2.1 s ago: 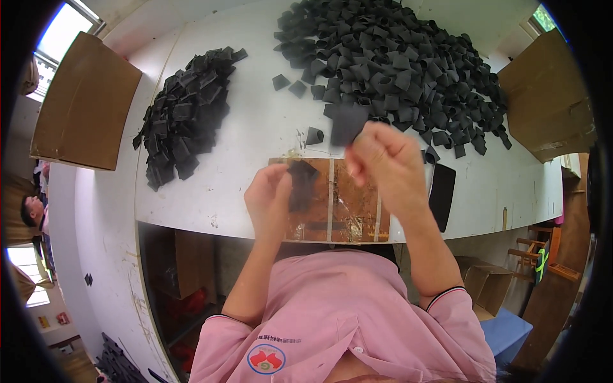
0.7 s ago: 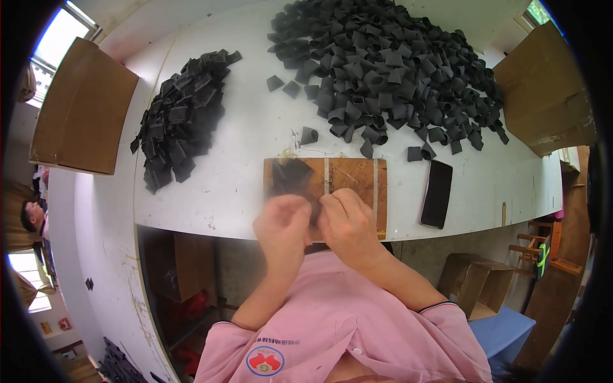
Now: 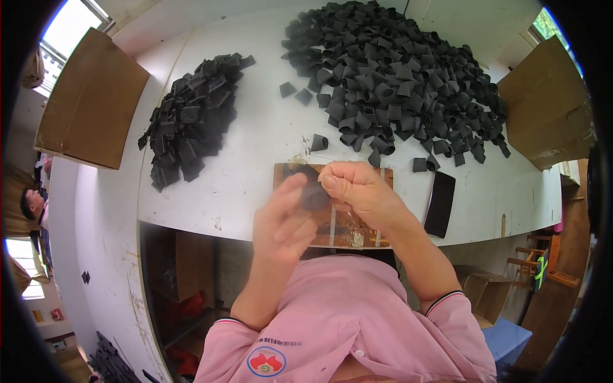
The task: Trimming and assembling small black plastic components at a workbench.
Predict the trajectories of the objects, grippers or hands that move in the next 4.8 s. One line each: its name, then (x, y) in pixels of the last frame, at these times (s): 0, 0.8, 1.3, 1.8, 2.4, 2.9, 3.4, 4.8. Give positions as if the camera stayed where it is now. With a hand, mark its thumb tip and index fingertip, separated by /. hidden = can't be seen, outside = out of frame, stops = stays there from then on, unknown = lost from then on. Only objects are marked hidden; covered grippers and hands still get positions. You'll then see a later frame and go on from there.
small black sleeve piece: (314, 194) (315, 194) (317, 201) (323, 195) (320, 198) (308, 200) (320, 200) (355, 151)
left hand: (289, 201)/(303, 185) (295, 191)/(297, 189) (320, 191)/(319, 188) (317, 190)/(312, 188) (286, 191)/(297, 194) (279, 193)/(292, 195) (312, 203)/(311, 195) (300, 158)/(303, 148)
right hand: (325, 181)/(328, 202) (316, 211)/(327, 187) (322, 212)/(325, 185) (319, 211)/(327, 182) (328, 207)/(330, 195) (330, 205)/(325, 187) (328, 211)/(331, 195) (369, 147)/(360, 155)

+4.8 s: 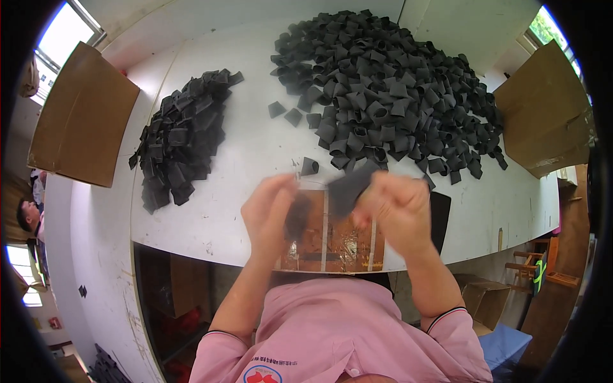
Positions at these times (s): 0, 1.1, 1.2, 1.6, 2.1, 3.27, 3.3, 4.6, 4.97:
small black sleeve piece: (350, 189) (306, 147) (301, 139) (306, 155) (312, 224) (313, 231) (312, 232) (317, 234) hidden
left hand: (292, 189)/(295, 177) (292, 146)/(295, 151) (289, 140)/(294, 144) (284, 156)/(290, 167) (287, 218)/(294, 203) (296, 227)/(298, 218) (297, 228)/(298, 219) (309, 239)/(308, 230) (299, 197)/(290, 185)
right hand: (365, 185)/(355, 191) (347, 241)/(347, 238) (344, 243)/(345, 240) (361, 239)/(359, 231) (326, 234)/(320, 218) (323, 244)/(327, 219) (321, 244)/(326, 222) (323, 240)/(324, 234) (365, 184)/(358, 185)

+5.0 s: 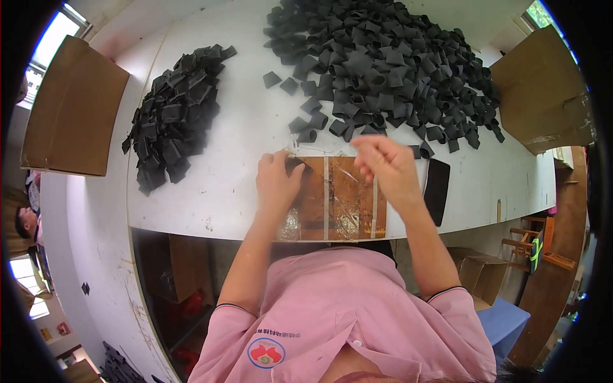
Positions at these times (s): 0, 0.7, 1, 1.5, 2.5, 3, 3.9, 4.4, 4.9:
small black sleeve piece: hidden (310, 217) (340, 215) (336, 214) (317, 211) (318, 199) (307, 197) (299, 199) (304, 195)
left hand: (295, 164)/(286, 153) (290, 207)/(291, 210) (318, 221)/(316, 215) (332, 217)/(332, 215) (287, 206)/(296, 185) (296, 191)/(292, 169) (280, 199)/(286, 201) (279, 205)/(282, 201) (302, 193)/(297, 185)
right hand: (364, 144)/(357, 147) (304, 235)/(316, 212) (339, 223)/(345, 216) (337, 231)/(346, 215) (332, 189)/(333, 211) (320, 183)/(323, 200) (324, 202)/(328, 187) (321, 201)/(326, 195) (321, 196)/(326, 190)

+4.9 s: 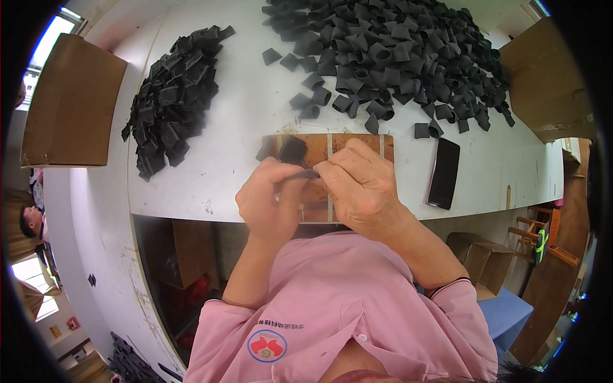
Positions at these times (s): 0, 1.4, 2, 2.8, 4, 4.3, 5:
small black sleeve piece: hidden (339, 206) (335, 193) (343, 202) (313, 180) (306, 174) (317, 180)
left hand: (300, 173)/(294, 165) (321, 205)/(322, 203) (330, 204)/(331, 203) (336, 203)/(334, 202) (280, 175)/(290, 155) (283, 169)/(292, 153) (312, 180)/(313, 164)
right hand: (321, 176)/(326, 169) (341, 189)/(334, 196) (340, 206)/(345, 198) (350, 202)/(351, 201) (325, 161)/(331, 179) (318, 157)/(321, 175) (340, 273)/(343, 274)

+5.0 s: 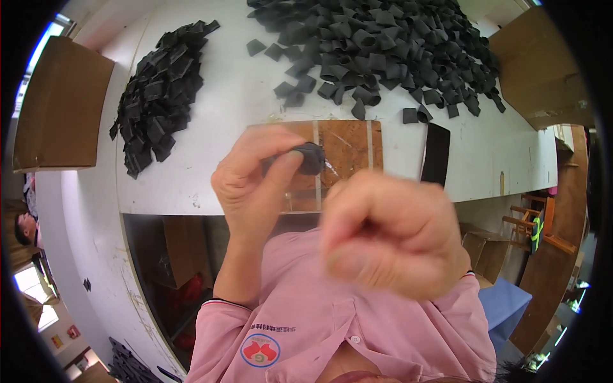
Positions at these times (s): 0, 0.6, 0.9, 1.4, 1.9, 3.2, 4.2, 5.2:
small black sleeve piece: (306, 158) (316, 160) (320, 160) (287, 156) (300, 158) hidden hidden hidden
small black sleeve piece: hidden hidden hidden hidden hidden (267, 163) (317, 181) (326, 179)
left hand: (301, 158)/(302, 140) (303, 157)/(299, 144) (304, 153)/(302, 142) (259, 157)/(261, 151) (281, 153)/(282, 142) (278, 179)/(271, 171) (301, 188)/(300, 184) (314, 191)/(309, 185)
right hand: (334, 257)/(337, 260) (309, 371)/(306, 349) (321, 193)/(339, 154) (305, 168)/(313, 144) (306, 166)/(313, 148) (328, 185)/(326, 191) (331, 184)/(327, 184) (337, 187)/(336, 178)

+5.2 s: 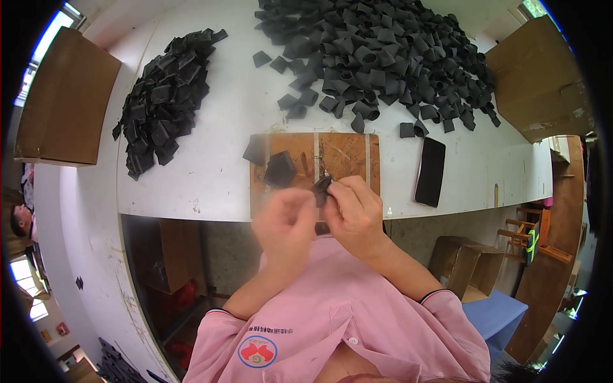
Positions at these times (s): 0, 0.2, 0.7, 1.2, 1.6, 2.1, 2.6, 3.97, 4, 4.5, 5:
small black sleeve piece: (322, 190) (318, 200) (300, 166) (303, 172) (303, 170) (290, 170) (292, 163) (392, 13) (392, 13) hidden hidden
left hand: (311, 199)/(306, 194) (312, 205)/(305, 188) (271, 172)/(280, 147) (281, 169)/(284, 148) (282, 159)/(285, 156) (266, 162)/(268, 158) (290, 166)/(288, 159) (352, 219)/(352, 217) (396, 265)/(400, 261) (351, 318)/(392, 280) (250, 160)/(246, 157)
right hand: (331, 196)/(331, 188) (326, 200)/(325, 202) (308, 145)/(313, 165) (306, 154)/(309, 168) (299, 182)/(315, 152) (312, 174)/(315, 163) (306, 168)/(312, 159) (415, 39)/(414, 36) (427, 41)/(426, 39) (352, 197)/(350, 195) (336, 242)/(335, 238)

